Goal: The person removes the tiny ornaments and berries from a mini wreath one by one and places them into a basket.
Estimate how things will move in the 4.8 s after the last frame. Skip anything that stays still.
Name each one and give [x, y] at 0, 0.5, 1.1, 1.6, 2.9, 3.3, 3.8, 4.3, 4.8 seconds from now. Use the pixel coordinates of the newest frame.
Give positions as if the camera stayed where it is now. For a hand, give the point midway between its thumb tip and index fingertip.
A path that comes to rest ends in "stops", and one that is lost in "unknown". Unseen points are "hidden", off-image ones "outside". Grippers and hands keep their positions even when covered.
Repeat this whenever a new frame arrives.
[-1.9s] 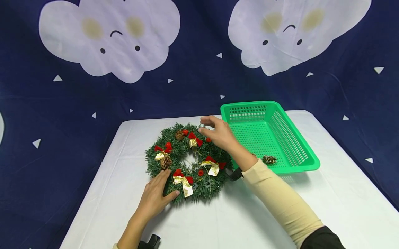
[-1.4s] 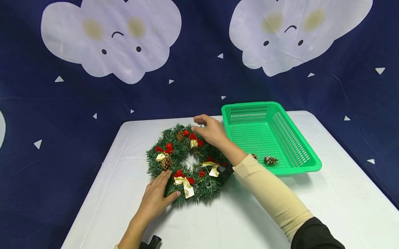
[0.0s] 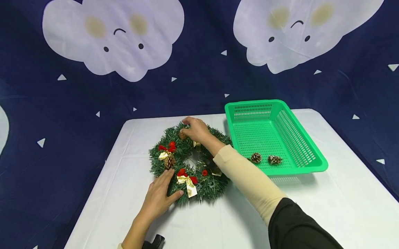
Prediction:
brown pine cone: [183, 135] [183, 134] [183, 133] [183, 133] [181, 126] [184, 128] [204, 129] [224, 131] [238, 131]
right hand: [182, 126] [181, 130] [180, 132] [181, 133] [179, 124] [183, 126] [205, 128] [224, 130] [238, 130]

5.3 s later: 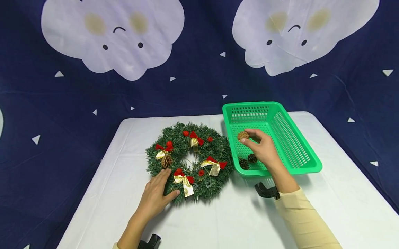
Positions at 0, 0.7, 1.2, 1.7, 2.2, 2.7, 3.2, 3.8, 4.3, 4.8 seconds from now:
brown pine cone: [243, 136] [248, 141] [247, 146] [241, 148] stops
right hand: [243, 135] [249, 139] [248, 142] [249, 139] [247, 135] [235, 134] [223, 135] [206, 137] [188, 143] [174, 150]

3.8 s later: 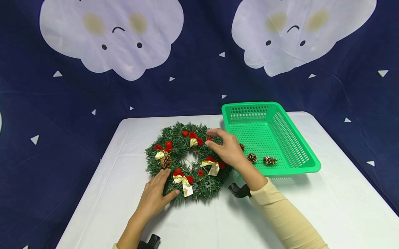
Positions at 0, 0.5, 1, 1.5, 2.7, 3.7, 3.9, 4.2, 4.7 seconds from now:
brown pine cone: [166, 161] [166, 161] [166, 161] [166, 161] [167, 159] [167, 159] [168, 159] [168, 158] [168, 153]
right hand: [206, 137] [188, 143] [173, 151] [166, 155] [163, 158] [162, 159] [162, 159] [163, 158] [167, 151]

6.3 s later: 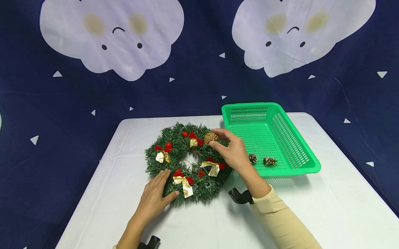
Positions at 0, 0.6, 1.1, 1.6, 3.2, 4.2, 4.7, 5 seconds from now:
brown pine cone: [211, 138] [229, 138] [242, 139] [249, 141] [243, 158] stops
right hand: [211, 137] [230, 136] [243, 136] [250, 138] [250, 138] [222, 146] [206, 158] [202, 163]

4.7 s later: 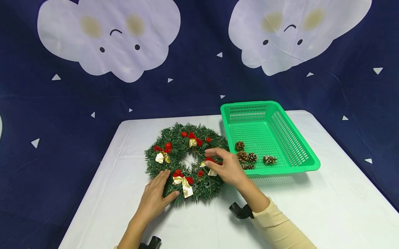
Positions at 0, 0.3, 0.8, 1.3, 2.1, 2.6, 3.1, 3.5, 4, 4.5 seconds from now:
small red berry: [200, 174] [200, 174] [200, 173] [200, 173] [200, 174] [200, 173] [199, 170] [198, 164] [203, 157] [213, 149]
right hand: [205, 158] [202, 163] [198, 169] [197, 173] [197, 175] [199, 175] [198, 171] [198, 165] [202, 158] [212, 149]

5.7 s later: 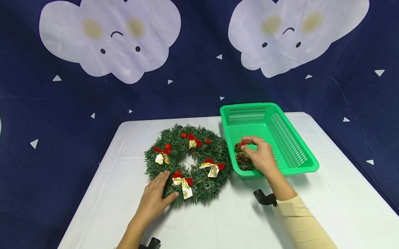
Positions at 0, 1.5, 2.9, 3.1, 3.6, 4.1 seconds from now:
small red berry: [243, 144] [279, 156] stops
right hand: [242, 143] [259, 138] [237, 140] [230, 143] [216, 149] [201, 153]

